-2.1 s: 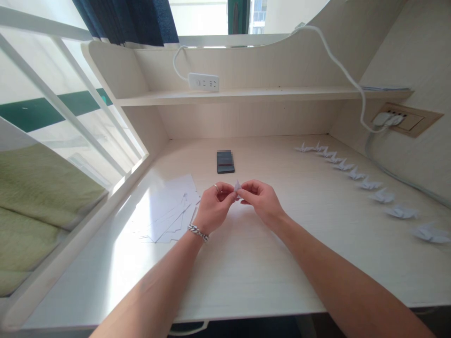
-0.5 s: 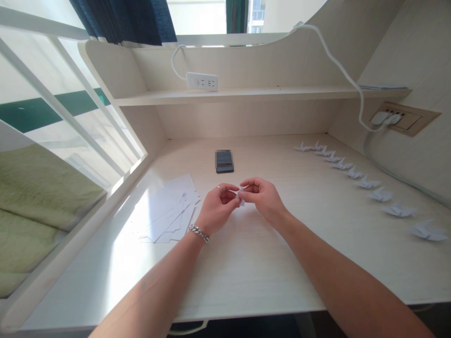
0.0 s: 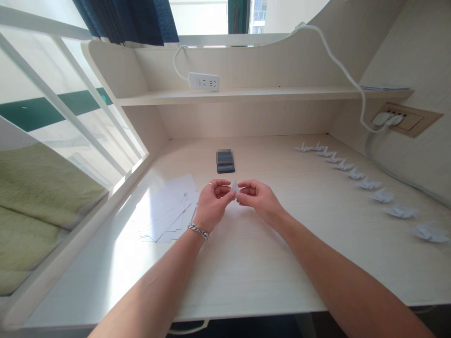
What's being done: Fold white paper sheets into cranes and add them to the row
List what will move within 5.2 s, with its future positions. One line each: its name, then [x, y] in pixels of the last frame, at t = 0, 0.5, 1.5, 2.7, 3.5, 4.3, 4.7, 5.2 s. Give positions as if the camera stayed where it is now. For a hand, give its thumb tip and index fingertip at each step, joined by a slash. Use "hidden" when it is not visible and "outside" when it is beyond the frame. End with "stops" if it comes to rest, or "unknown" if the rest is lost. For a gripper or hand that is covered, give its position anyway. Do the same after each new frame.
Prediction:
white paper crane: [235, 190] [233, 192] [237, 193] [238, 196] [237, 201] [236, 197] stops
left hand: [238, 192]/[229, 185] [240, 190]/[235, 196] [237, 191]/[236, 193] [239, 193]/[237, 195] [241, 197]/[240, 202] [241, 193]/[238, 194] stops
right hand: [235, 193]/[238, 187] [235, 195]/[237, 189] [238, 191]/[239, 188] [239, 197]/[238, 192] [242, 201]/[239, 203] [244, 194]/[238, 199] [243, 192]/[238, 199] [243, 194]/[235, 197]

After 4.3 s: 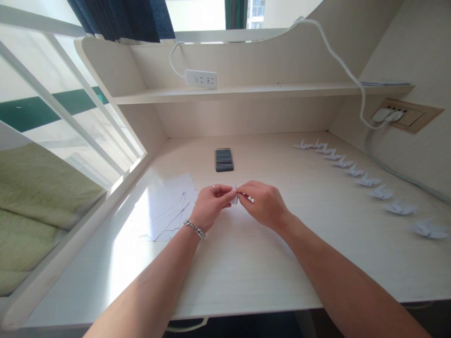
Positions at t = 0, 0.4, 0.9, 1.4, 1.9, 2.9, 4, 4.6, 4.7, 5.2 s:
right hand: [243, 192]/[236, 197] [241, 191]/[237, 198] [241, 193]/[234, 195] [237, 191]/[237, 194] [238, 187]/[236, 194] [238, 186]/[238, 194] [237, 188]/[239, 193] [238, 188]/[241, 186] [237, 191]/[239, 188] [239, 194]/[239, 203]

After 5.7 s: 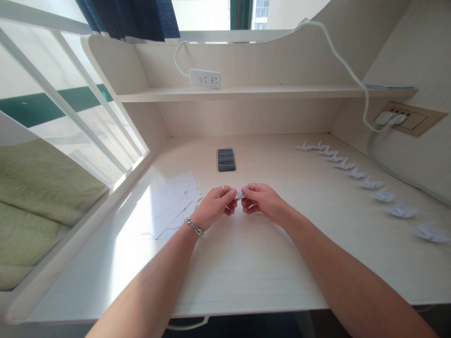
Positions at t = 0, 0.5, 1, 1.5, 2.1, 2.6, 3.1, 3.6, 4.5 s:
white paper crane: [239, 195] [241, 185] [239, 192] [241, 186] [243, 186] [240, 182] [243, 179] [246, 177] [241, 180]
left hand: [240, 190]/[234, 202] [237, 183]/[235, 193] [238, 187]/[236, 197] [237, 184]/[235, 197] [236, 184]/[232, 193] [238, 182]/[233, 194] [243, 187]/[238, 197] [242, 194]/[233, 201] [238, 186]/[233, 194]
right hand: [240, 190]/[243, 199] [246, 180]/[244, 189] [243, 187]/[245, 196] [246, 182]/[245, 191] [252, 176]/[254, 188] [237, 191]/[240, 185] [246, 182]/[247, 188] [252, 178]/[252, 183] [244, 184]/[244, 187]

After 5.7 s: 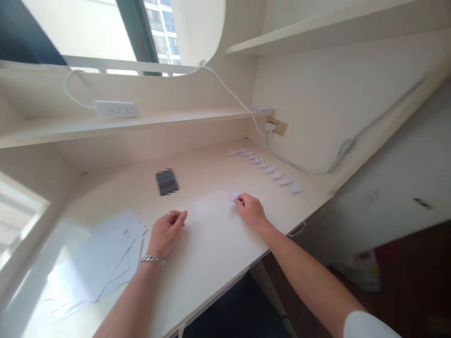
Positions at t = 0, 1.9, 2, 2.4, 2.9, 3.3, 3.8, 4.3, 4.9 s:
white paper crane: [235, 198] [303, 197] stops
white square paper sheet: hidden hidden hidden hidden hidden [103, 257] [103, 257] [105, 258] [160, 231]
right hand: [237, 200]/[236, 201] [315, 200]/[315, 198] [313, 201]/[311, 200] [228, 201]/[225, 202] [191, 200]/[193, 207] [192, 202]/[194, 208] [192, 203]/[195, 208] [192, 204]/[195, 208] [176, 214]/[176, 214]

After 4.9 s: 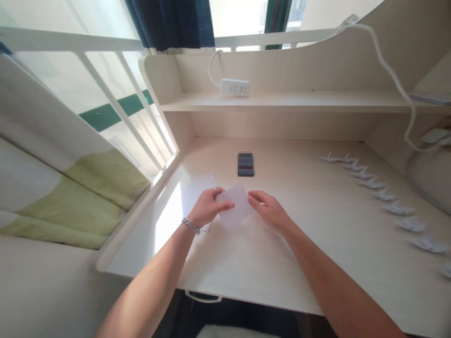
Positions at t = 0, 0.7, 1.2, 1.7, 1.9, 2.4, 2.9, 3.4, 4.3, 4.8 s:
white square paper sheet: [234, 205] [262, 201] [261, 200] [262, 204] [263, 206] [268, 215] [264, 214] stops
left hand: [233, 203]/[226, 200] [244, 203]/[240, 188] [243, 208]/[251, 202] [243, 208]/[251, 207] [241, 209]/[252, 205] [251, 222]/[260, 223] [254, 220]/[257, 222] [254, 210]/[250, 205] [252, 211]/[248, 208] [251, 211]/[248, 209]
right hand: [251, 198]/[249, 197] [275, 199]/[275, 201] [276, 200]/[276, 201] [276, 202]/[273, 199] [276, 204]/[273, 200] [272, 234]/[271, 215] [276, 223]/[269, 223] [275, 215]/[277, 209] [274, 214]/[281, 217] [274, 213]/[282, 216]

